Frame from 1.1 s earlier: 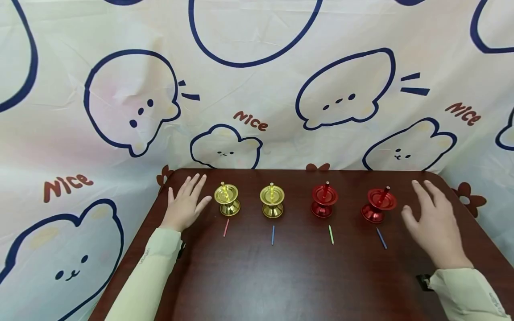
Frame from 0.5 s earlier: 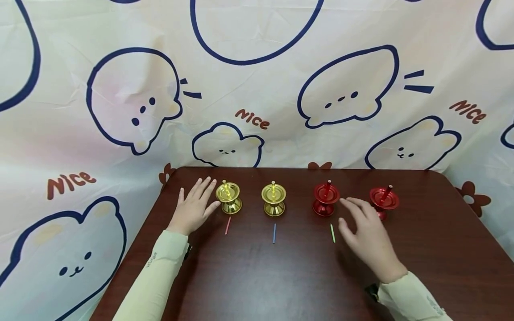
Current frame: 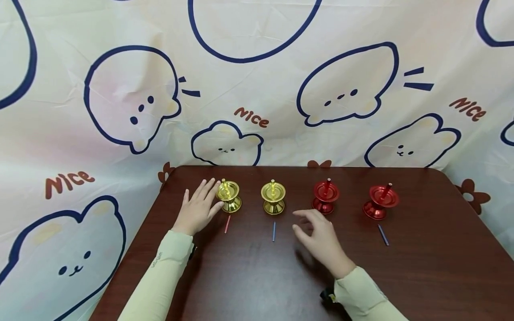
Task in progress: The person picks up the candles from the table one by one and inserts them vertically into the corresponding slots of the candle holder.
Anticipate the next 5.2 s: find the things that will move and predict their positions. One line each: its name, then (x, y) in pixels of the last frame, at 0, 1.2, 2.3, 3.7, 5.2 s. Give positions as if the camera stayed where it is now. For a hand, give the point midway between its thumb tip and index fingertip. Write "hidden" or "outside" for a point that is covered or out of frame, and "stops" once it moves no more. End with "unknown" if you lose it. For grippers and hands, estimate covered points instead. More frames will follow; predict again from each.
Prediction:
thin pink candle: (227, 224) (227, 224) (227, 224) hidden (237, 213)
right hand: (288, 221) (235, 224) (226, 219) (230, 220) (231, 212)

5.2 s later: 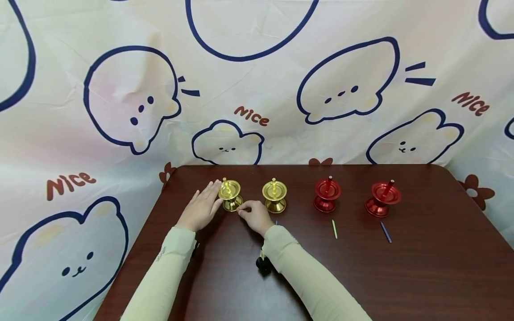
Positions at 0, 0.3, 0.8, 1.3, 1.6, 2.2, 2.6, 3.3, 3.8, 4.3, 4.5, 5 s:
thin pink candle: (239, 212) (240, 213) (241, 212) (241, 207) (241, 201) (239, 188) (238, 183) (233, 179) (229, 173) (224, 172) stops
right hand: (233, 212) (232, 211) (233, 208) (234, 203) (235, 196) (232, 183) (231, 176) (226, 172) (222, 168) (218, 166) stops

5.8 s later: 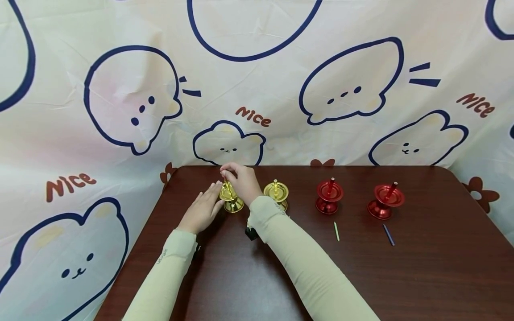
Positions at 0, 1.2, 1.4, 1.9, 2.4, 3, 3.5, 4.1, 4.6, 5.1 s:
right hand: (216, 171) (217, 173) (217, 174) (217, 174) (217, 175) (218, 175) (218, 176) (218, 177) (226, 178) (238, 186)

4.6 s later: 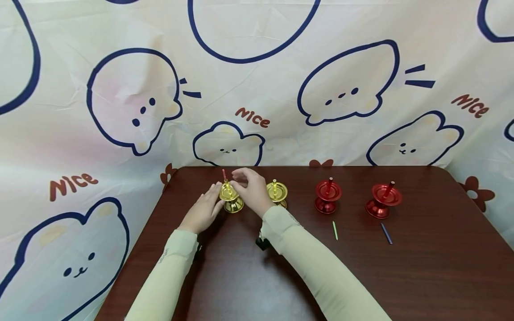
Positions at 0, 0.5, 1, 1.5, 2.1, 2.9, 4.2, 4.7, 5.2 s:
left hand: (218, 193) (218, 192) (218, 191) (218, 195) (233, 201) (256, 197) (264, 196) unknown
right hand: (226, 178) (238, 186) (256, 194) (270, 205) (273, 214) (273, 224) (274, 230) stops

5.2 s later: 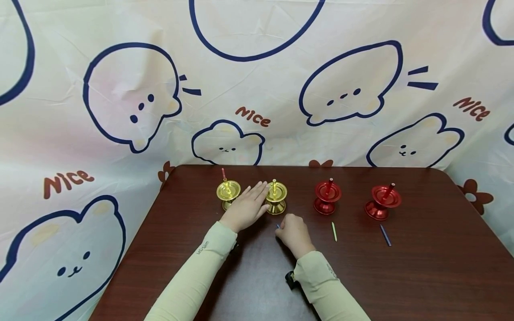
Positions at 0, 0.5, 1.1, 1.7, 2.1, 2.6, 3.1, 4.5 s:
thin blue candle: (279, 227) (282, 224) (285, 226) (285, 224) (287, 220) (289, 213) (290, 205) (286, 185)
right hand: (275, 232) (277, 227) (279, 221) (280, 219) (282, 215) (284, 208) (284, 200) (280, 180)

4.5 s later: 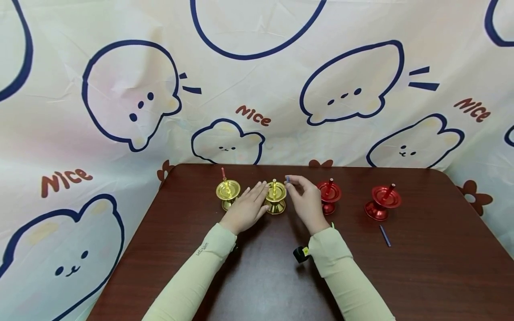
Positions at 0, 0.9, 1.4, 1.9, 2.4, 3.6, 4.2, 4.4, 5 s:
thin blue candle: (287, 185) (284, 176) (281, 175) (278, 174) (276, 174) stops
right hand: (280, 180) (278, 172) (276, 169) (274, 168) (271, 168) (268, 170) stops

